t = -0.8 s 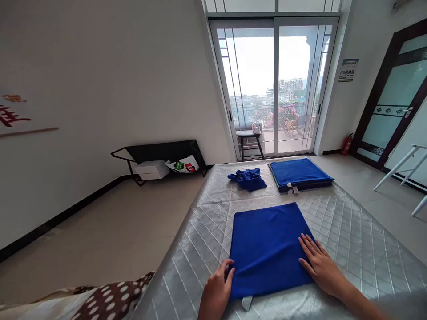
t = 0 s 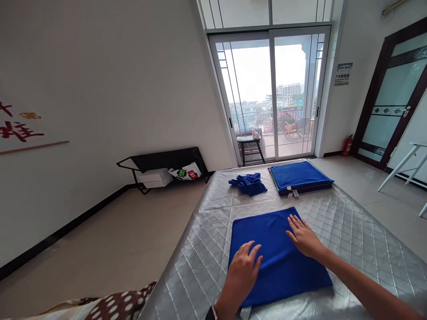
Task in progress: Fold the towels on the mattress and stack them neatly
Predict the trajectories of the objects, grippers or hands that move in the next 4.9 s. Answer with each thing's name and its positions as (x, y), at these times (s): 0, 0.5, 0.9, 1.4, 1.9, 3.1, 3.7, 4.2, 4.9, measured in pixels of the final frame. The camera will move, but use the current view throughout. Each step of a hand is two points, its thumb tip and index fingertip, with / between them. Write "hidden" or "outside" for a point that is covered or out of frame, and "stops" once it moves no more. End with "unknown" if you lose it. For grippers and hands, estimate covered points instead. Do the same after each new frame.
left hand: (258, 255)/(261, 245) (286, 241)/(287, 227) (253, 224)/(251, 214) (244, 225)/(242, 215) (245, 224)/(242, 215) (246, 228)/(240, 220) (243, 229)/(238, 220) (300, 262)/(296, 242) (249, 279)/(241, 259)
right hand: (286, 230)/(286, 217) (284, 218)/(286, 207) (284, 217)/(285, 207) (285, 217)/(287, 207) (281, 219)/(281, 209) (286, 216)/(287, 206) (291, 228)/(291, 215) (296, 245)/(294, 229) (298, 249)/(297, 232)

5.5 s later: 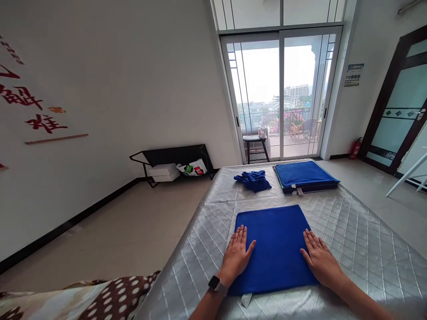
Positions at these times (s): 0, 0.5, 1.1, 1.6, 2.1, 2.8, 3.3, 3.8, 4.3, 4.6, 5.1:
left hand: (255, 241)/(248, 228) (248, 243)/(241, 230) (290, 220)/(286, 209) (249, 221)/(240, 214) (250, 221)/(242, 213) (247, 221)/(241, 214) (299, 220)/(293, 210) (254, 219)/(247, 211) stops
right hand: (300, 248)/(300, 232) (288, 214)/(291, 205) (289, 216)/(290, 206) (289, 215)/(291, 205) (288, 215)/(291, 205) (287, 215)/(290, 205) (290, 219)/(288, 207) (287, 215)/(291, 205) (288, 215)/(291, 205) (289, 216)/(292, 206) (290, 221)/(293, 211)

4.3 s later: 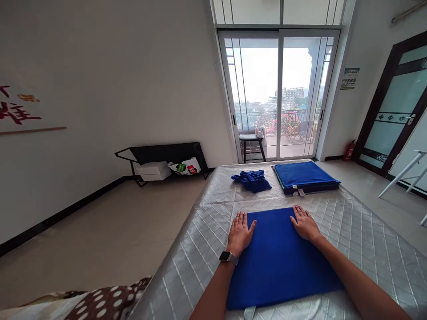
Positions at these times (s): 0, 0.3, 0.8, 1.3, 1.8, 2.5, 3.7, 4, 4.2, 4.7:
left hand: (255, 221)/(244, 213) (255, 221)/(245, 213) (253, 222)/(243, 213) (298, 237)/(290, 223) (248, 237)/(239, 224) (250, 236)/(239, 223) (252, 262)/(243, 243) (252, 263)/(240, 243) (251, 262)/(240, 243) (301, 264)/(292, 242)
right hand: (290, 216)/(293, 206) (292, 217)/(294, 207) (293, 223)/(295, 212) (293, 224)/(294, 213) (294, 223)/(295, 212) (296, 231)/(299, 219) (300, 243)/(301, 227) (301, 246)/(303, 230) (303, 258)/(304, 238) (304, 260)/(303, 240)

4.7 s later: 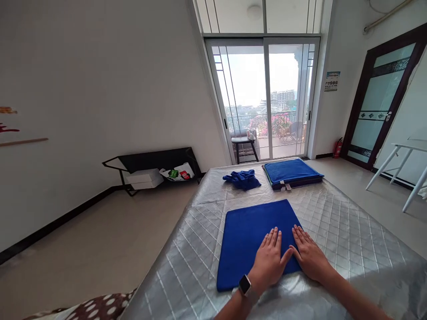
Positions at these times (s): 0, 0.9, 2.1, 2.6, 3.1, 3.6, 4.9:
left hand: (285, 249)/(278, 232) (245, 259)/(234, 243) (253, 220)/(244, 212) (244, 220)/(234, 213) (241, 220)/(232, 213) (269, 214)/(264, 206) (241, 214)/(232, 209)
right hand: (289, 247)/(289, 230) (287, 243)/(287, 226) (278, 216)/(281, 207) (276, 213)/(279, 204) (275, 207)/(278, 199) stops

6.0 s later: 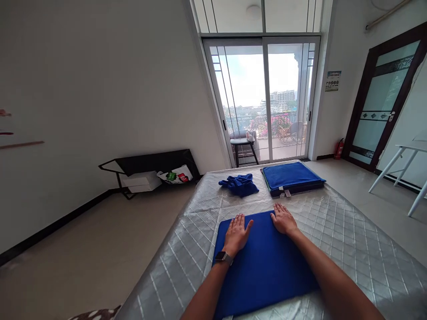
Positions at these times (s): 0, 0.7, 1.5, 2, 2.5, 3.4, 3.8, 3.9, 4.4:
left hand: (252, 224)/(246, 216) (234, 226)/(224, 219) (276, 248)/(269, 230) (239, 263)/(230, 244) (241, 262)/(230, 243) (220, 303)/(226, 279) (212, 315)/(221, 313) (214, 315)/(221, 314) (207, 303)/(218, 302)
right hand: (271, 213)/(273, 204) (274, 228)/(277, 215) (273, 229)/(276, 216) (274, 228)/(278, 215) (282, 257)/(285, 236) (282, 257)/(281, 239) (300, 289)/(292, 284) (306, 291)/(299, 289) (311, 271)/(307, 276)

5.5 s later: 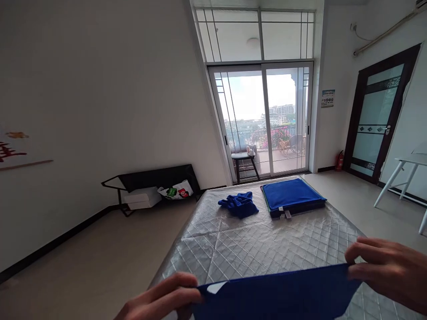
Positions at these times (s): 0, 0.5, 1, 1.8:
blue square towel: (277, 298) (296, 254) (289, 166) (291, 193)
right hand: (356, 275)/(346, 281) (359, 216)/(348, 218) (317, 151)/(312, 149) (319, 201)/(313, 200)

